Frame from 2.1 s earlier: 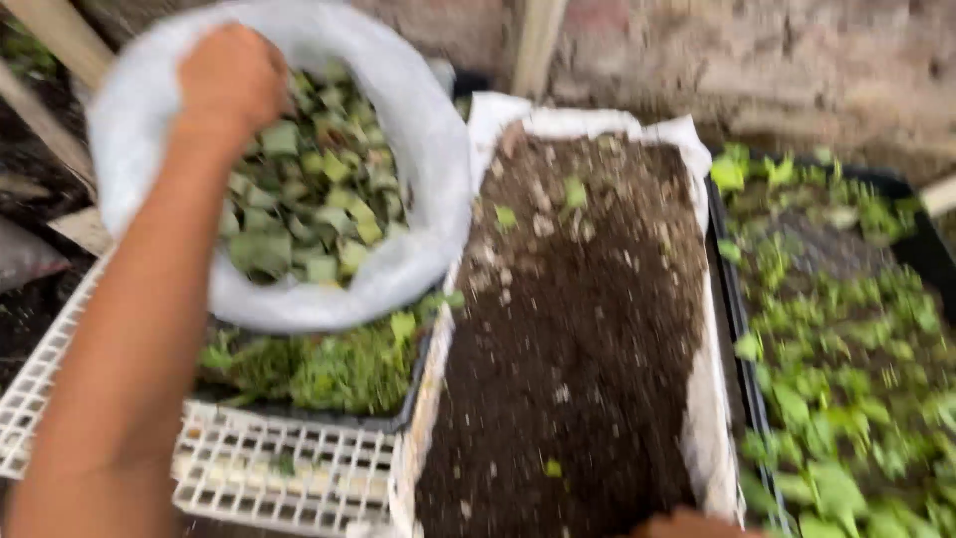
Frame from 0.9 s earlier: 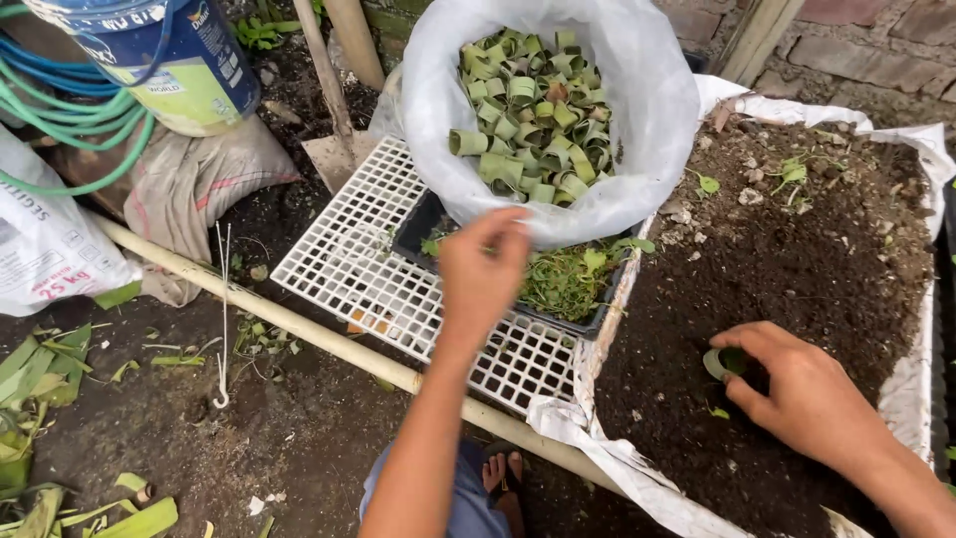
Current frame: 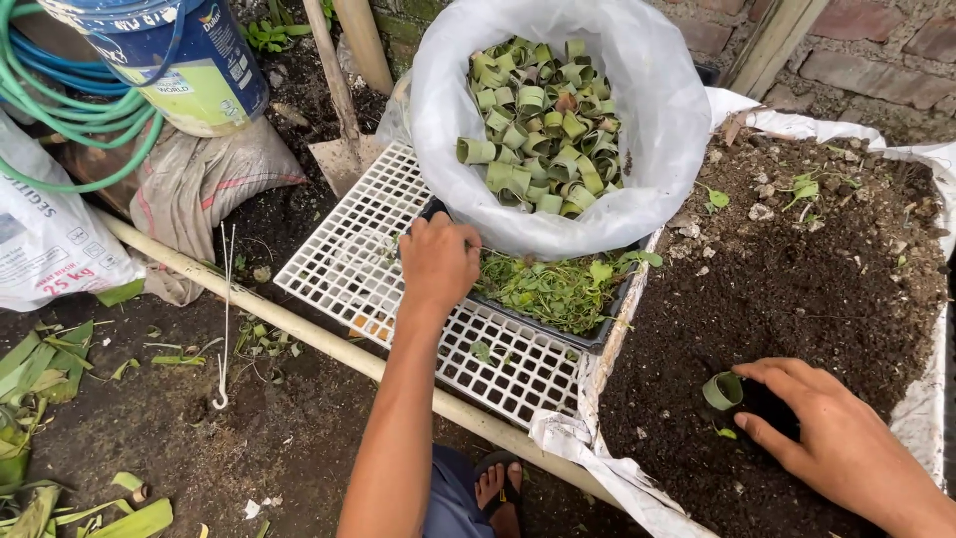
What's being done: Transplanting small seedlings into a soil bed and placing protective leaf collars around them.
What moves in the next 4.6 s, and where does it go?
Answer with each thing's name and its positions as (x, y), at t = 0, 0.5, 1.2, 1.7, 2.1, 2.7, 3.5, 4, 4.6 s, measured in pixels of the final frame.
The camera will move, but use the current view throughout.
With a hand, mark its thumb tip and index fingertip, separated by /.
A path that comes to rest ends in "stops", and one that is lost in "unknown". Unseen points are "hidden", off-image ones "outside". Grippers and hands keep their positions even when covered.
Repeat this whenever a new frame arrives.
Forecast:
thin green seedling: hidden hidden hidden hidden hidden (456, 205) (547, 220) (568, 254) (600, 248)
left hand: (474, 251)/(477, 247) (626, 349)/(638, 347) (482, 264)/(488, 254) (449, 238)/(451, 231) (496, 272)/(499, 257) (452, 214)/(453, 200) (538, 217)/(539, 202) (548, 282)/(558, 246) (508, 256)/(510, 226)
right hand: (741, 420)/(735, 374) (688, 408)/(687, 340) (746, 419)/(741, 370) (747, 438)/(735, 398) (739, 439)/(726, 400) (734, 443)/(722, 408) (540, 278)/(550, 263) (585, 231)/(588, 227) (619, 238)/(613, 230)

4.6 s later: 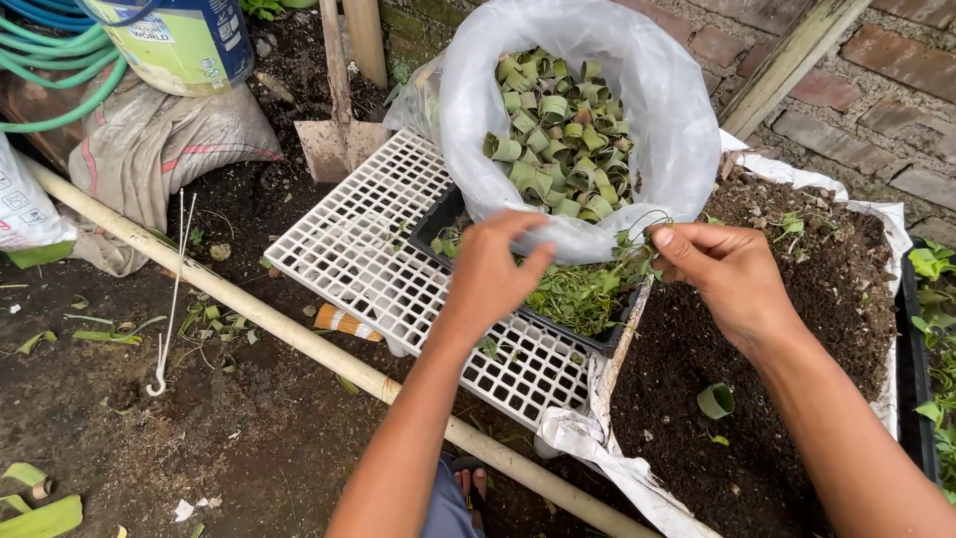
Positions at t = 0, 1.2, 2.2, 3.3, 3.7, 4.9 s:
thin green seedling: (636, 248) (649, 227) (676, 300) (692, 341) (723, 351) (721, 357)
tangled clump of seedlings: (568, 294) (568, 294) (568, 294) (568, 294) (568, 294) (522, 278)
left hand: (547, 246)/(547, 218) (579, 258)/(586, 245) (545, 263)/(547, 255) (554, 280)/(567, 275) (472, 223)/(471, 200) (493, 243)/(499, 227)
right hand: (659, 240)/(651, 232) (679, 235)/(672, 231) (691, 296)/(683, 271) (721, 342)/(713, 317) (758, 359)/(748, 329) (753, 358)/(745, 332)

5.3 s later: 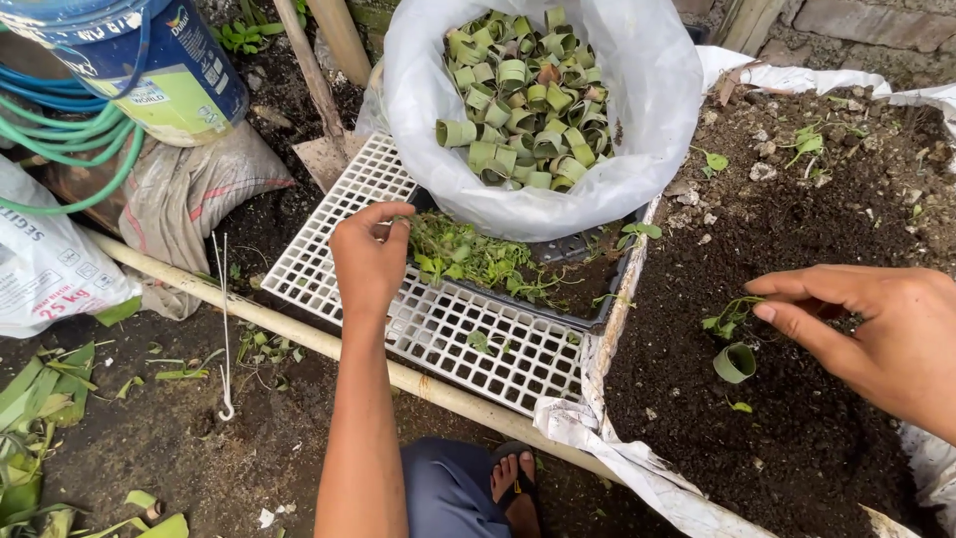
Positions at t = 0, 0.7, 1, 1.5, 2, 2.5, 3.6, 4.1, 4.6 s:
rolled green leaf collar: (733, 363) (733, 363) (733, 363) (733, 363) (733, 363) (733, 363) (733, 363) (733, 363) (710, 353)
thin green seedling: (727, 318) (595, 270) hidden hidden hidden hidden hidden hidden hidden
green seedling with long stem: hidden (437, 198) (519, 223) (659, 324) (735, 300) (726, 283) (698, 299) (705, 313) (739, 316)
left hand: (401, 224)/(415, 211) (423, 178)/(400, 138) (509, 200)/(502, 153) (618, 251)/(602, 193) (748, 322)/(762, 308) (739, 272)/(738, 252) (703, 299)/(723, 248) (712, 298)/(717, 254) (754, 346)/(781, 304)
right hand: (762, 310)/(752, 288) (611, 251)/(601, 229) (545, 290)/(529, 258) (701, 316)/(677, 310) (775, 365)/(757, 344) (805, 419)/(804, 369) (749, 397)/(719, 377) (728, 344)/(722, 328) (761, 334)/(750, 309)

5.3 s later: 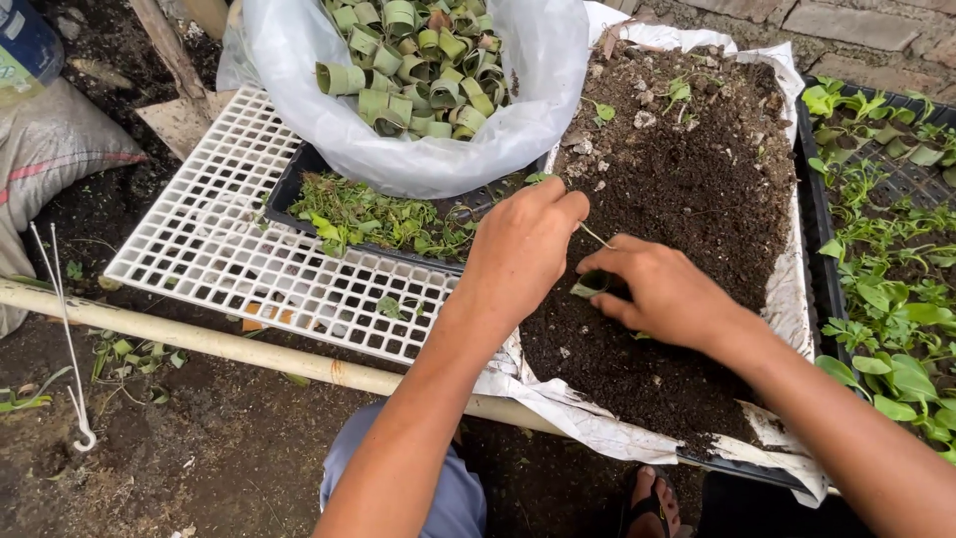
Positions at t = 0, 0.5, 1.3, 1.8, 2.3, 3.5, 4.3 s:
left hand: (564, 216)/(577, 220) (581, 230)/(588, 240) (581, 242)/(580, 263) (571, 241)/(566, 269) (574, 242)/(589, 248) (579, 261)/(575, 284) (558, 265)/(556, 283)
right hand: (595, 300)/(585, 270) (678, 293)/(660, 260) (630, 344)/(617, 328) (615, 265)/(603, 239) (626, 294)/(591, 275) (638, 285)/(624, 271) (636, 317)/(585, 284)

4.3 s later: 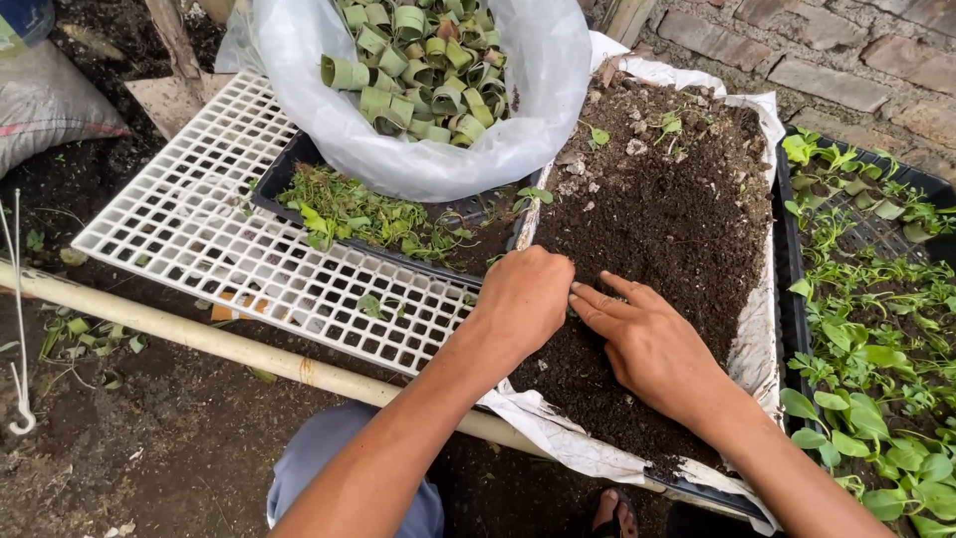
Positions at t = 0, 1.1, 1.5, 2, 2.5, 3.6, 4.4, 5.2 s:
rolled green leaf collar: hidden hidden (584, 306) (643, 323) (754, 249) hidden hidden hidden
green seedling with long stem: hidden hidden hidden (604, 310) (704, 272) hidden hidden hidden
left hand: (547, 282)/(543, 300) (555, 281)/(545, 306) (575, 283)/(573, 296) (626, 310)/(625, 304) (657, 330)/(658, 304) (639, 326)/(654, 312) (372, 75)/(400, 65) (542, 182)/(548, 184)
right hand: (618, 339)/(571, 303) (615, 335)/(570, 308) (644, 326)/(607, 280) (639, 353)/(627, 298) (751, 273)/(737, 232) (805, 272)/(794, 247) (655, 328)/(650, 290) (666, 351)/(662, 310)

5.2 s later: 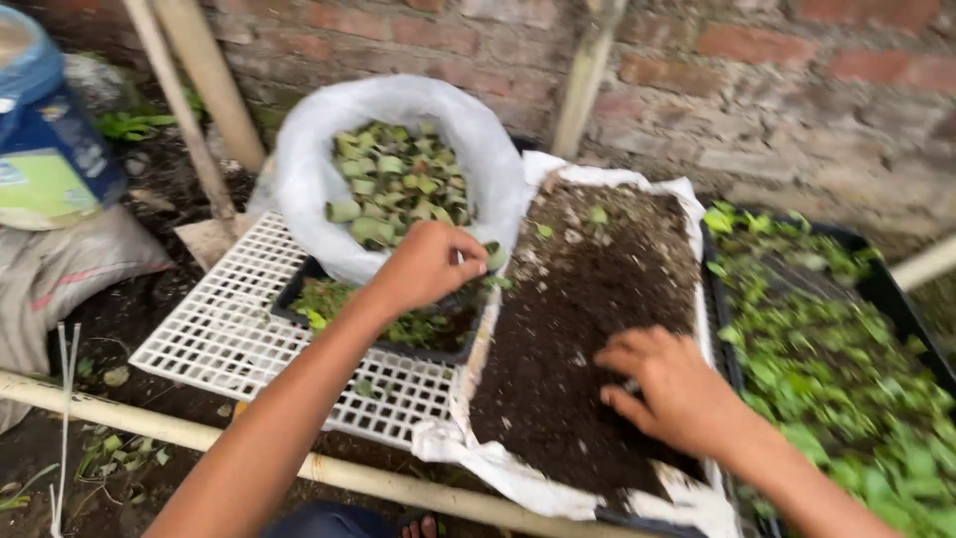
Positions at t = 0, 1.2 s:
rolled green leaf collar: (494, 256) (541, 362)
left hand: (486, 269)/(493, 269) (511, 344)/(517, 366)
right hand: (603, 395)/(598, 361) (674, 421)/(664, 382)

